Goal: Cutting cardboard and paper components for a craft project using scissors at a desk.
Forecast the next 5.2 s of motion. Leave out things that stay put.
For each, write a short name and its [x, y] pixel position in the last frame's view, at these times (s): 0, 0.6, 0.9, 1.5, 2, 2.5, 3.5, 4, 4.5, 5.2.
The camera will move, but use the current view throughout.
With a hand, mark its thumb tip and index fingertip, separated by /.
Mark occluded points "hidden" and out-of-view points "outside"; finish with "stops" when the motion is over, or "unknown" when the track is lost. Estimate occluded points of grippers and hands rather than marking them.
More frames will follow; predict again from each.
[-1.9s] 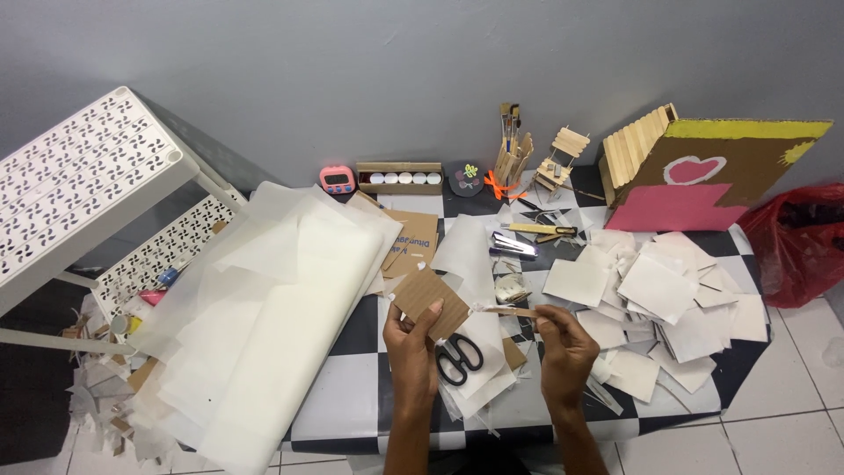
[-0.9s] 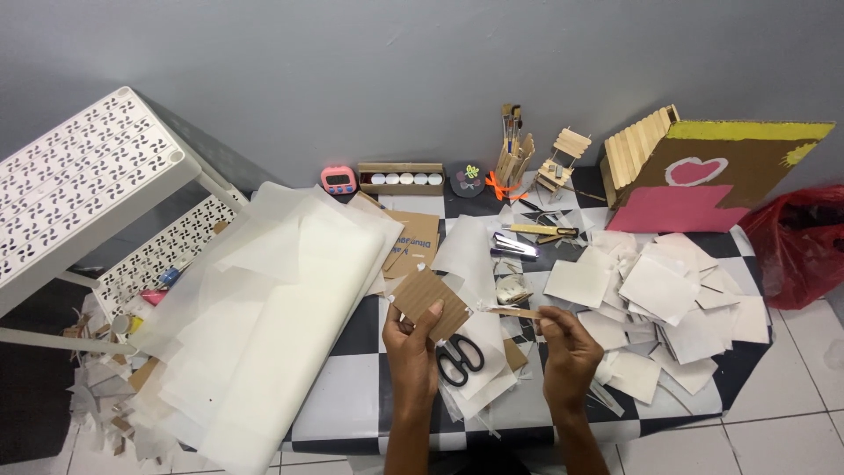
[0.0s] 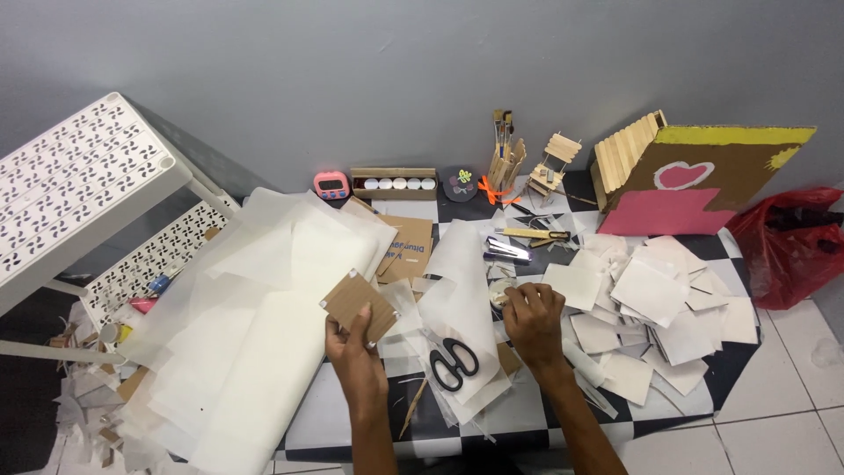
brown cardboard square: [360, 309] [373, 305] [381, 307] [389, 307] [423, 307] [425, 310] [465, 328] [465, 331] stops
small translucent paper piece: hidden hidden hidden [456, 294] [457, 291] [460, 297] [466, 326] [465, 330] stops
left hand: [366, 309]/[345, 296] [380, 307]/[361, 294] [375, 306]/[364, 292] [388, 307]/[371, 294] [424, 306]/[413, 286] [432, 308]/[420, 285] [457, 316]/[470, 316] [450, 315]/[469, 331] stops
right hand: [512, 301]/[508, 290] [412, 347]/[402, 326] [410, 339]/[404, 334] [471, 311]/[480, 278] [472, 311]/[474, 292] [472, 325]/[472, 304] [476, 327]/[476, 321] [474, 332]/[476, 325] stops

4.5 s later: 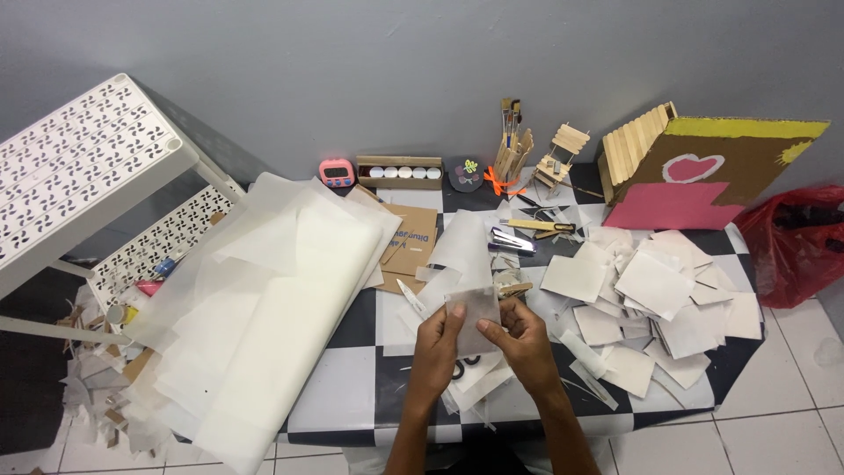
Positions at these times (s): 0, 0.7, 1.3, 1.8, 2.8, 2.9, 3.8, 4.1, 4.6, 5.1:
brown cardboard square: [472, 321] [472, 324] [473, 327] [472, 329] [465, 293] [462, 293] [466, 296] [456, 311] [447, 316] [445, 309]
small translucent paper piece: [472, 319] [472, 323] [473, 326] [473, 329] [467, 293] [464, 293] [467, 296] [457, 311] [447, 315] [445, 308]
left hand: [461, 307]/[470, 326] [460, 309]/[472, 325] [457, 309]/[457, 339] [456, 309]/[456, 340] [449, 313]/[449, 307] [445, 314]/[445, 308] [464, 329]/[437, 290] [449, 313]/[445, 292] [434, 298]/[439, 292] [423, 292]/[430, 289]
right hand: [480, 323]/[485, 319] [481, 327]/[484, 318] [480, 331]/[482, 318] [493, 314]/[490, 312] [496, 308]/[488, 309] [487, 321]/[481, 319] [490, 322]/[486, 326] [484, 334]/[483, 337] [484, 328]/[476, 332] [452, 343]/[446, 328]

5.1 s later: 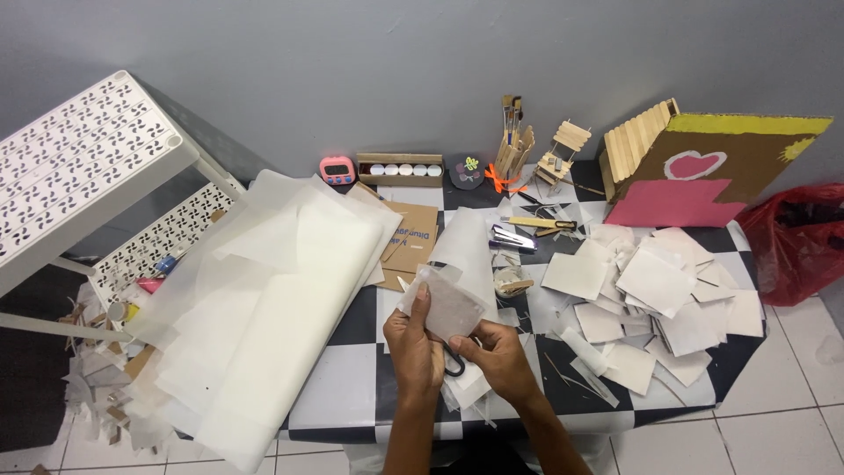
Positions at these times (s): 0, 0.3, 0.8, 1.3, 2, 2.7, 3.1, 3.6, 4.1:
brown cardboard square: [444, 306] [443, 306] [455, 276] [390, 290] [363, 218] [384, 256] [398, 258] [409, 258] [412, 260]
small translucent paper piece: [444, 305] [443, 305] [455, 276] [390, 288] [364, 217] [385, 254] [398, 257] [410, 257] [413, 259]
black-handled scissors: [446, 342] [446, 342] [446, 342] [444, 339] [470, 309] [457, 316] [459, 314] [469, 314] [468, 316]
left hand: [422, 289]/[429, 286] [421, 290]/[429, 284] [461, 305]/[460, 306] [421, 297]/[414, 284] [407, 243]/[392, 215] [422, 261]/[405, 246] [437, 270]/[422, 251] [447, 271]/[427, 253] [448, 275]/[429, 255]
right hand: [452, 340]/[446, 325] [452, 341]/[446, 326] [483, 314]/[478, 326] [452, 359]/[450, 335] [462, 352]/[459, 300] [455, 357]/[444, 306] [457, 348]/[447, 306] [466, 349]/[458, 303] [467, 350]/[458, 305]

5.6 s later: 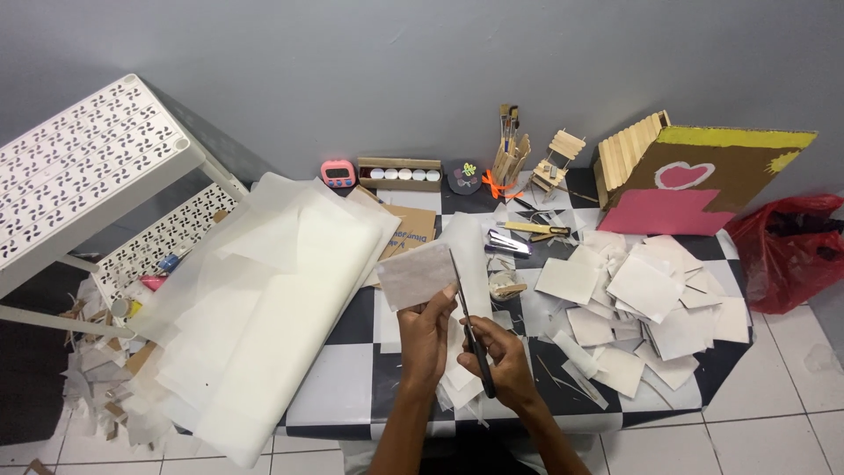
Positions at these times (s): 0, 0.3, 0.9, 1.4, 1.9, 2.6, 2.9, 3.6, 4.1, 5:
brown cardboard square: [417, 276] [412, 284] [408, 290] [413, 289] [414, 294] [420, 296] [417, 295] [437, 281] [407, 256] [420, 263]
small translucent paper piece: [417, 274] [412, 282] [408, 289] [413, 288] [414, 293] [420, 295] [417, 294] [439, 281] [408, 256] [422, 263]
black-handled scissors: [470, 325] [462, 332] [456, 330] [459, 326] [458, 329] [461, 324] [487, 305] [493, 278] [467, 318] [459, 326]
left hand: [451, 288]/[433, 269] [440, 282]/[426, 267] [436, 287]/[422, 275] [440, 287]/[437, 280] [443, 284]/[421, 269] [450, 290]/[437, 278] [447, 289]/[437, 277] [459, 304]/[457, 303] [426, 284]/[429, 281] [446, 290]/[444, 285]
right hand: [458, 358]/[459, 320] [456, 362]/[452, 330] [446, 363]/[446, 330] [448, 358]/[451, 325] [448, 360]/[448, 325] [449, 359]/[452, 330] [473, 334]/[480, 299] [465, 300]/[478, 278] [452, 355]/[456, 313] [445, 362]/[448, 324]

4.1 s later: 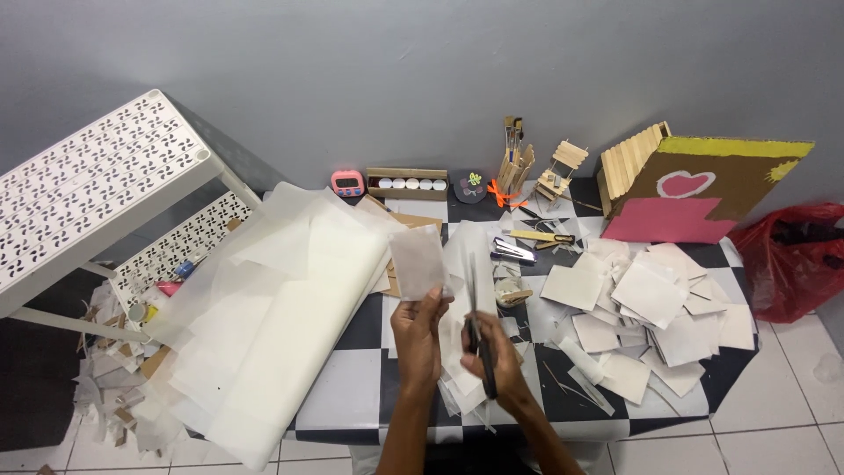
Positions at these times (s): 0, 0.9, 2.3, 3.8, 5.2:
brown cardboard square: [418, 263] [431, 269] [446, 278] [419, 274] [430, 278]
small translucent paper piece: [419, 263] [433, 269] [447, 278] [419, 274] [430, 278]
black-handled scissors: [476, 323] [469, 331] [476, 324] [463, 338] [468, 332]
left hand: [437, 290]/[439, 287] [456, 295]/[454, 291] [470, 304]/[470, 314] [445, 295]/[441, 292] [454, 302]/[453, 301]
right hand: [462, 360]/[465, 319] [455, 366]/[458, 330] [459, 349]/[466, 321] [449, 370]/[452, 343] [454, 366]/[458, 340]

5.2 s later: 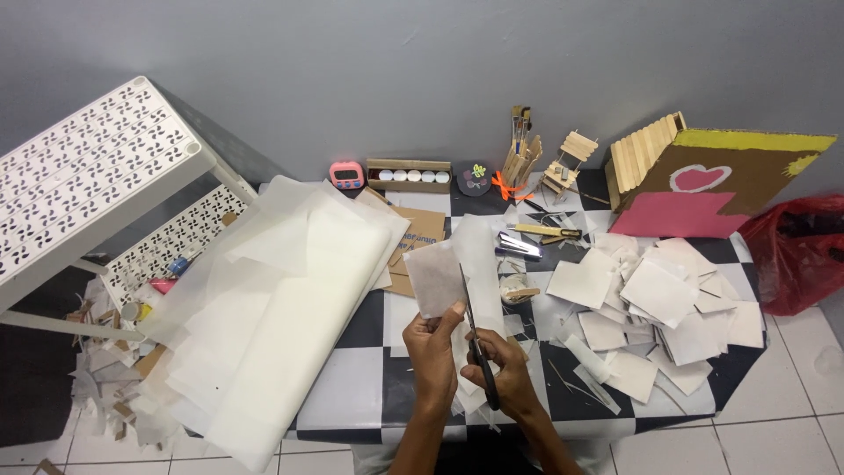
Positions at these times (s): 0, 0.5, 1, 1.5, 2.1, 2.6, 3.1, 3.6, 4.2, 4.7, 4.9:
brown cardboard square: [435, 278] [438, 285] [422, 294] [425, 294] [426, 296] [434, 300] [446, 305] [433, 300] [419, 305] stops
small translucent paper piece: [435, 278] [438, 285] [422, 294] [425, 294] [426, 296] [434, 300] [446, 305] [433, 300] [419, 305] stops
left hand: [461, 304]/[460, 303] [465, 310]/[456, 300] [442, 298]/[441, 294] [446, 297]/[445, 300] [447, 298]/[448, 300] [457, 303]/[457, 306] [469, 310]/[469, 314] [455, 303]/[452, 301] [443, 302]/[426, 285] [459, 308]/[442, 294] [453, 305]/[437, 293]

